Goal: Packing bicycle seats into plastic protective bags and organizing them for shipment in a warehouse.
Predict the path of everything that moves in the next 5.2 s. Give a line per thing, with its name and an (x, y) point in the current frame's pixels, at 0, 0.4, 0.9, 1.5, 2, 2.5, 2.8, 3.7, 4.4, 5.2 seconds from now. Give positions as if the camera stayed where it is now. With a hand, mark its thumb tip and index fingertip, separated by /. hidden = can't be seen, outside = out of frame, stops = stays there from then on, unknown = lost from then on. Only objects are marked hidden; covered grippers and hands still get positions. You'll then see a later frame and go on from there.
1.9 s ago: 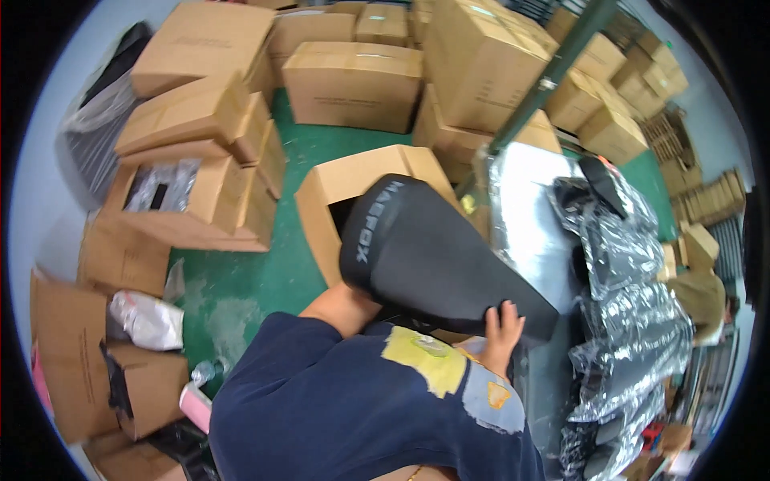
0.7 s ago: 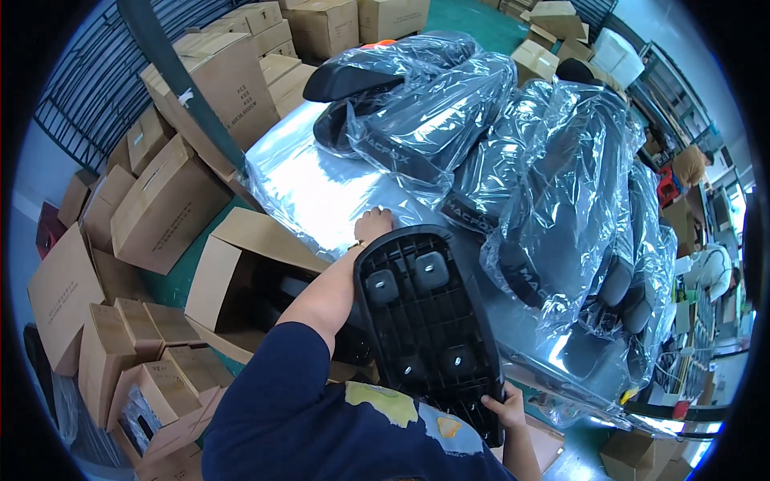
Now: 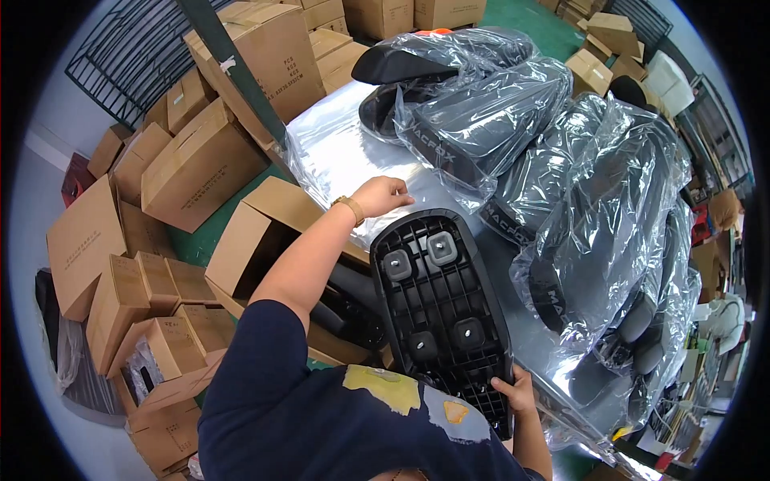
black bicycle seat: (443, 319) (454, 315) (450, 310) (437, 282) (424, 259) (435, 233) (417, 238) (417, 238) (417, 238) (357, 255)
clear plastic bag: (379, 180) (362, 171) (290, 195) (184, 231) (226, 260) (253, 264) (292, 275) (306, 267) (300, 150) (315, 170)
left hand: (413, 201)/(402, 202) (384, 183)/(374, 187) (214, 210)/(222, 220) (93, 311)/(94, 306) (172, 269)/(176, 270) (219, 265)/(220, 262) (332, 319)/(313, 312) (279, 301)/(288, 312) (358, 186)/(347, 190) (311, 222)/(312, 213)
right hand: (491, 382)/(493, 368) (495, 366)/(496, 352) (493, 353)/(492, 344) (483, 307)/(481, 300) (472, 273)/(473, 268) (488, 257)/(494, 234) (330, 306)/(311, 258) (313, 208)/(317, 209) (391, 139)/(397, 138) (385, 187)/(388, 179)

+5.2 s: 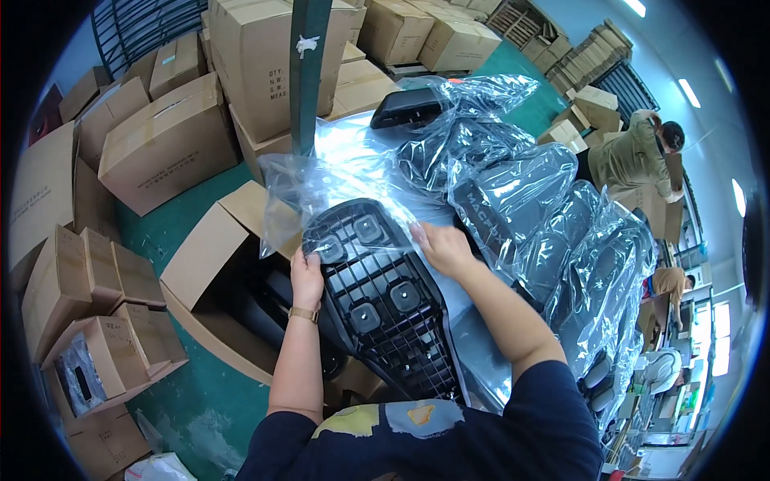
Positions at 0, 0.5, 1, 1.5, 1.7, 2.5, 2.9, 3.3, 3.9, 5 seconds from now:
black bicycle seat: (387, 307) (388, 313) (394, 332) (399, 344) (392, 328) (357, 305) (352, 325) (359, 317) (446, 285) (612, 360)
clear plastic bag: (337, 198) (331, 207) (350, 205) (291, 181) (274, 163) (266, 165) (266, 168) (334, 206) (420, 239) (612, 360)
left hand: (316, 253)/(316, 242) (302, 250)/(287, 238) (292, 259)/(282, 234) (223, 211)/(227, 193) (212, 211)/(215, 195) (269, 241)/(271, 223) (417, 296)/(418, 281) (342, 356)/(354, 334) (522, 460)/(551, 444) (319, 388)/(318, 387)
right hand: (415, 239)/(414, 230) (448, 379)/(455, 356) (436, 395)/(446, 386) (432, 404)/(428, 376) (424, 406)/(418, 375) (426, 418)/(422, 390) (436, 424)/(442, 391) (435, 425)/(438, 389) (462, 415)/(459, 392) (593, 401)/(584, 394)

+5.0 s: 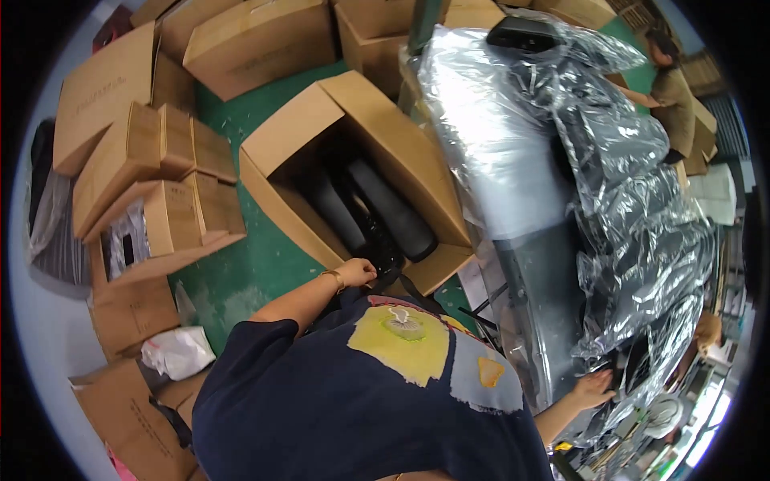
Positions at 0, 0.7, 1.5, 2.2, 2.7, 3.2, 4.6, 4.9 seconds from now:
black bicycle seat: (334, 207) (334, 207) (314, 194) (387, 227) (416, 266) (438, 251) (426, 251) (430, 253)
left hand: (376, 273)/(375, 273) (358, 323)/(339, 302) (365, 316)/(345, 294) (300, 221)/(323, 227) (273, 190)/(295, 189) (298, 203)/(320, 192) (311, 214)/(323, 197) (310, 215)/(322, 196)
right hand: (613, 388)/(608, 377) (392, 259)/(398, 259) (335, 210)/(344, 214) (501, 331)/(500, 298) (535, 304)/(537, 299) (469, 262)/(507, 229) (427, 245)/(449, 199) (430, 226)/(447, 196)

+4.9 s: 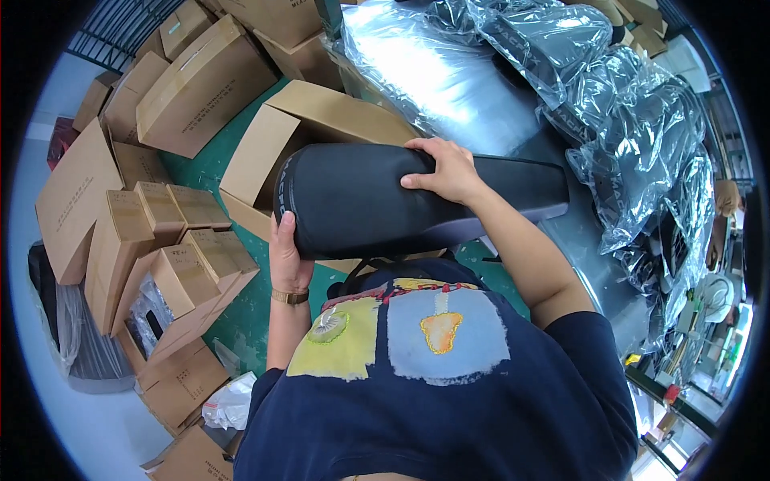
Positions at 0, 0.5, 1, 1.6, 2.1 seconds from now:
right hand: (407, 180)/(412, 147) (409, 196)/(412, 144) (411, 202)/(410, 147) (411, 217)/(412, 150) (427, 167)/(431, 153)

